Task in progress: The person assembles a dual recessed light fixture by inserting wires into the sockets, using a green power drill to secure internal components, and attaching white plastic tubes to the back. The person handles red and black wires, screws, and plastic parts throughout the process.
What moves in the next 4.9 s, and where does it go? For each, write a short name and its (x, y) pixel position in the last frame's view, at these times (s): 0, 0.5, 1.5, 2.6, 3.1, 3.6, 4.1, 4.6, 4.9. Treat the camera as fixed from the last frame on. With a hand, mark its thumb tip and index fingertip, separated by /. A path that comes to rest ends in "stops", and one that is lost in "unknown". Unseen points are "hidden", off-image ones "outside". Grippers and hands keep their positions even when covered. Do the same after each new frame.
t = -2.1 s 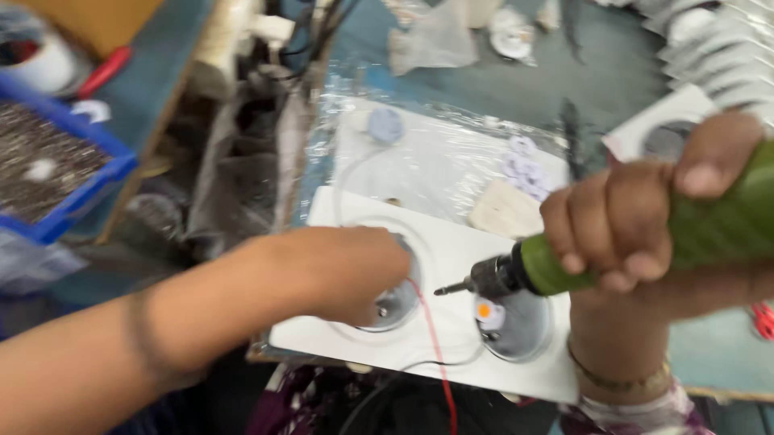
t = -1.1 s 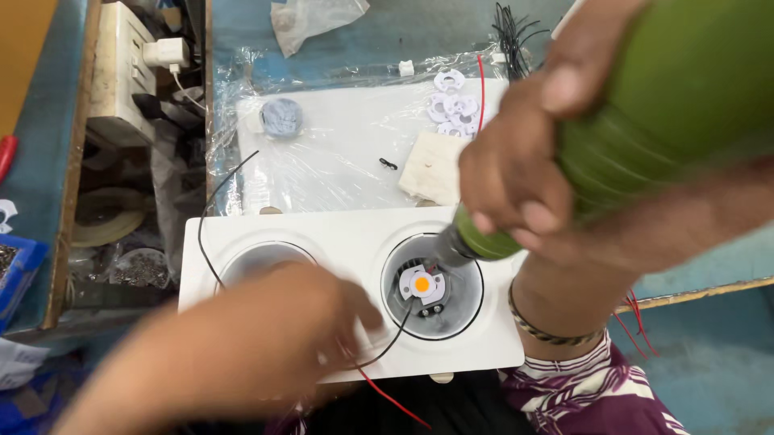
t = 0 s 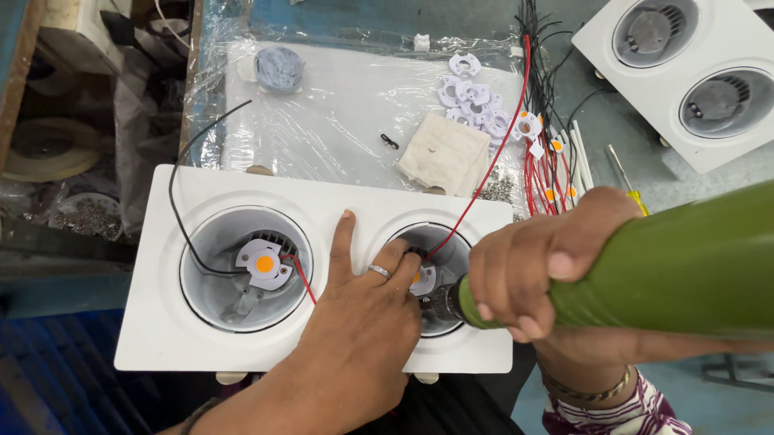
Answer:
green electric screwdriver: (641, 275) (654, 286) (662, 226) hidden (679, 105) (722, 120) (697, 142) (724, 151) (718, 155)
white dual recessed light fixture: (324, 271) (323, 271) (326, 267) (348, 277) stops
left hand: (393, 361)/(393, 323) (394, 355)/(394, 317) (462, 316)/(424, 302) (441, 237)/(441, 221) (381, 141)/(382, 131) (399, 131)/(402, 129) (422, 293)/(414, 293) (418, 284)/(410, 284) (418, 283)/(409, 283)
right hand: outside/(570, 273) (686, 339)/(554, 302) (713, 215)/(713, 162) unknown

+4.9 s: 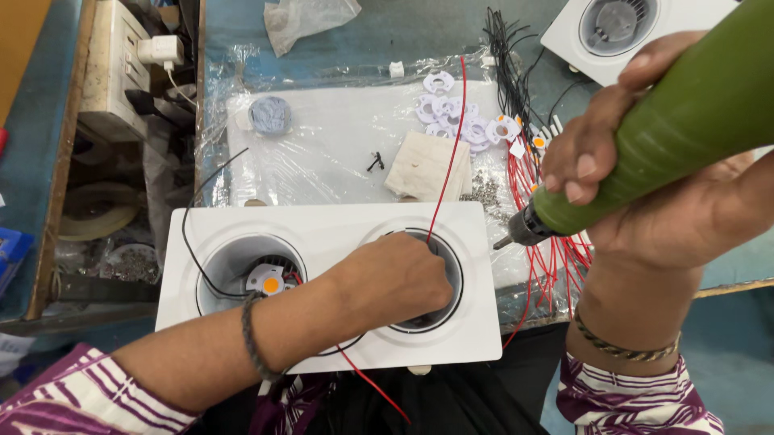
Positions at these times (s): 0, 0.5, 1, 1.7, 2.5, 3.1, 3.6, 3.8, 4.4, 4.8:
green electric screwdriver: (665, 133) (636, 140) (547, 5) outside outside stops
white dual recessed light fixture: (333, 288) (333, 288) (327, 297) (300, 326) (301, 268) (300, 262) (308, 266) (299, 301) (249, 302) (254, 288)
red and black wire pair: (440, 199) (440, 199) (440, 199) (469, 188) (450, 190) (469, 221) (484, 245) (476, 272) (497, 264) (456, 240)
left hand: (418, 290)/(410, 291) (365, 141)/(366, 136) (390, 249)/(358, 227) (385, 229)/(348, 222) (344, 188)/(345, 226) (332, 192)/(284, 191) (379, 208)/(324, 179) (385, 227)/(338, 203) (396, 260)/(352, 243) (387, 235)/(366, 221)
right hand: outside/(632, 121) (747, 147)/(626, 112) (566, 85)/(562, 56) (394, 259)/(415, 240) (400, 213)/(393, 206) (398, 208)/(406, 201) (547, 285)/(539, 271) (527, 325)/(521, 311) (510, 322)/(514, 309) (460, 265)/(427, 265)

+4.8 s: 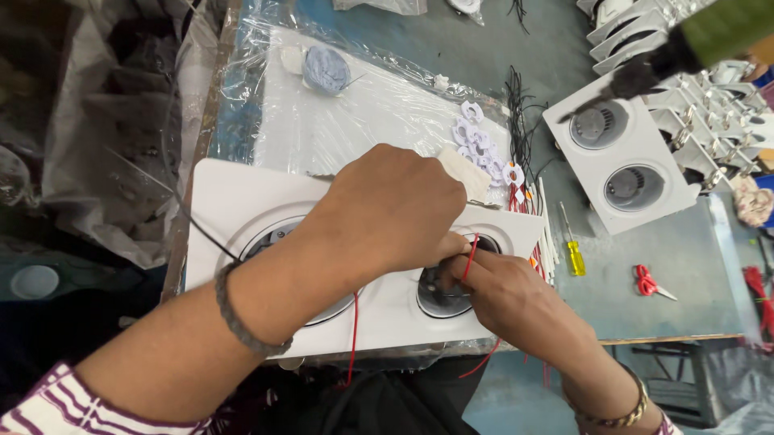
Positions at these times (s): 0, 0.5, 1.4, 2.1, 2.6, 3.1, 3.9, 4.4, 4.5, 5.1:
white dual recessed light fixture: (369, 268) (371, 259) (365, 261) (359, 258) (359, 247) (348, 239) (376, 243) (378, 258) (383, 257) (445, 300)
red and black wire pair: (469, 261) (462, 256) (431, 245) (437, 249) (424, 246) (414, 239) (429, 322) (418, 356) (415, 344) (415, 344)
left hand: (443, 242)/(419, 221) (426, 233)/(412, 210) (422, 225)/(396, 204) (450, 227)/(394, 193) (439, 219)/(388, 181) (424, 210)/(362, 175) (455, 185)/(380, 183) (451, 204)/(387, 193) (437, 213)/(377, 187) (364, 304)/(337, 229)
right hand: (476, 286)/(450, 278) (468, 287)/(443, 280) (442, 288)/(432, 280) (432, 283)/(425, 278) (431, 280)/(420, 272) (430, 277)/(421, 261) (434, 340)/(422, 363) (427, 388)/(417, 405) (441, 391)/(439, 400) (545, 310)/(545, 259)

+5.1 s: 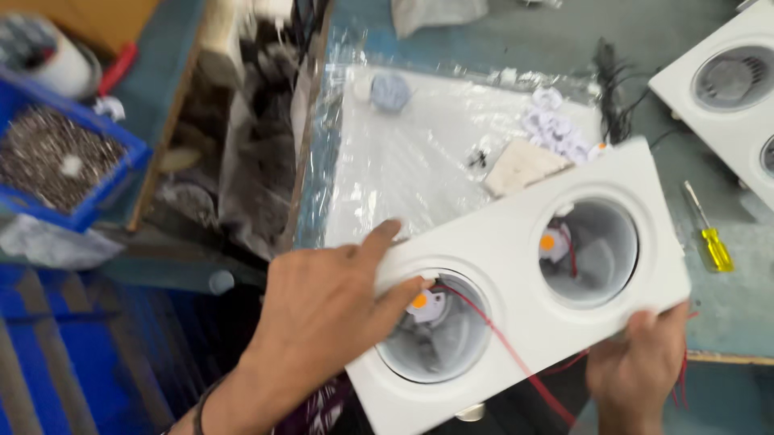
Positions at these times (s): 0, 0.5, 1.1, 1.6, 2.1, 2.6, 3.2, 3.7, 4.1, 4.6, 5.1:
white dual recessed light fixture: (508, 288) (490, 270) (488, 279) (506, 268) (485, 267) (492, 279) (485, 273) (456, 268) stops
red and black wire pair: (505, 344) (505, 344) hidden hidden (591, 289) (620, 355) (555, 307) (476, 313) (466, 322) (480, 326) (481, 323)
left hand: (420, 286)/(395, 222) (457, 297)/(408, 274) (449, 269)/(452, 190) (466, 258)/(461, 208) (445, 274)/(437, 250) (472, 291)/(474, 248) (430, 301)/(427, 250) (425, 316)/(411, 251) (421, 314)/(410, 255) (417, 312)/(410, 255) (415, 307)/(408, 252)
right hand: (637, 303)/(644, 247) (635, 225)/(639, 206) (454, 324)/(482, 317) (532, 316)/(510, 309) (686, 319)/(673, 297) (647, 381)/(655, 369) (605, 361)/(590, 340) (497, 351)/(469, 337) (487, 352)/(454, 337) (489, 349)/(468, 337) (494, 343)/(464, 333)

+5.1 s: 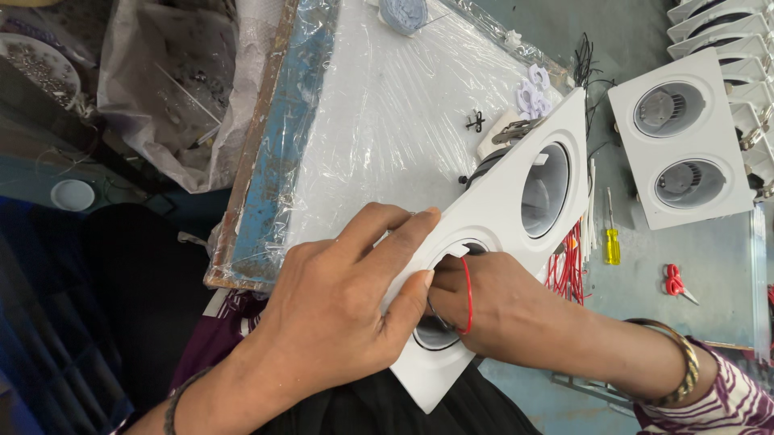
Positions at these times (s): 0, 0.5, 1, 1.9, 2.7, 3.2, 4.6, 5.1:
white dual recessed light fixture: (490, 242) (492, 238) (497, 236) (489, 225) (467, 204) (421, 178) (441, 177) (441, 177)
red and black wire pair: (467, 296) (477, 291) (448, 283) (364, 253) (399, 328) hidden (343, 303) (360, 309)
left hand: (423, 278)/(426, 215) (415, 274)/(422, 211) (420, 271)/(412, 203) (367, 224)/(358, 169) (332, 193)/(329, 151) (289, 148)/(287, 132) (335, 313)/(341, 302) (352, 308)/(352, 302)
right hand: (460, 313)/(435, 302) (458, 322)/(443, 313) (451, 316)/(441, 302) (390, 334)/(383, 320) (457, 340)/(460, 334) (356, 296)/(350, 297) (376, 334)/(365, 338) (597, 162)/(595, 172)

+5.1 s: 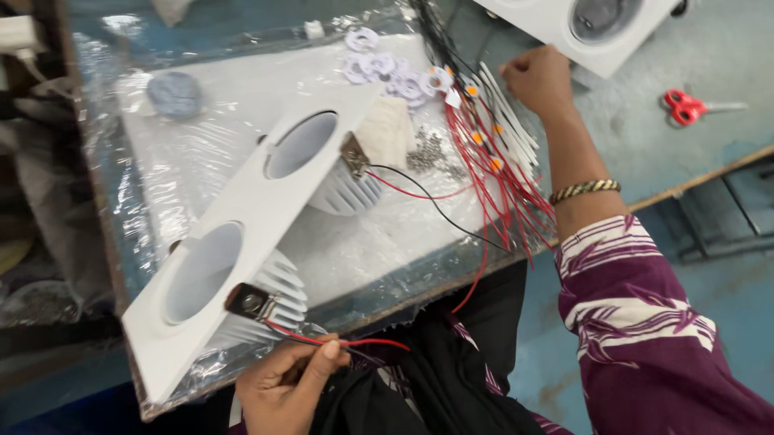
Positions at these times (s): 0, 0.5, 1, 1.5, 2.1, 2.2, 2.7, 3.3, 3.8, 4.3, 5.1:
red and black wire pair: (339, 344) (362, 337) (366, 323) (365, 321) (366, 321) (368, 320) (379, 325) (384, 326) (385, 326) (394, 327) (359, 300)
white plastic tube: hidden (529, 58) (461, 285) (491, 293) (494, 298) (494, 298) (469, 285) (468, 284) (466, 282) (460, 283) (413, 310)
left hand: (329, 348)/(330, 342) (348, 339)/(350, 331) (366, 329)/(354, 322) (366, 334)/(346, 320) (367, 330)/(348, 323) (368, 329)/(349, 324) (378, 332)/(362, 332) (383, 331)/(366, 333) (383, 332)/(367, 334) (386, 330)/(371, 330) (358, 308)/(379, 303)
right hand: (495, 60)/(503, 68) outside (465, 296)/(460, 276) (493, 305)/(487, 282) (497, 310)/(490, 287) (497, 310)/(490, 286) (478, 294)/(468, 274) (474, 293)/(465, 273) (473, 291)/(464, 272) (471, 289)/(463, 274) (434, 327)/(429, 320)

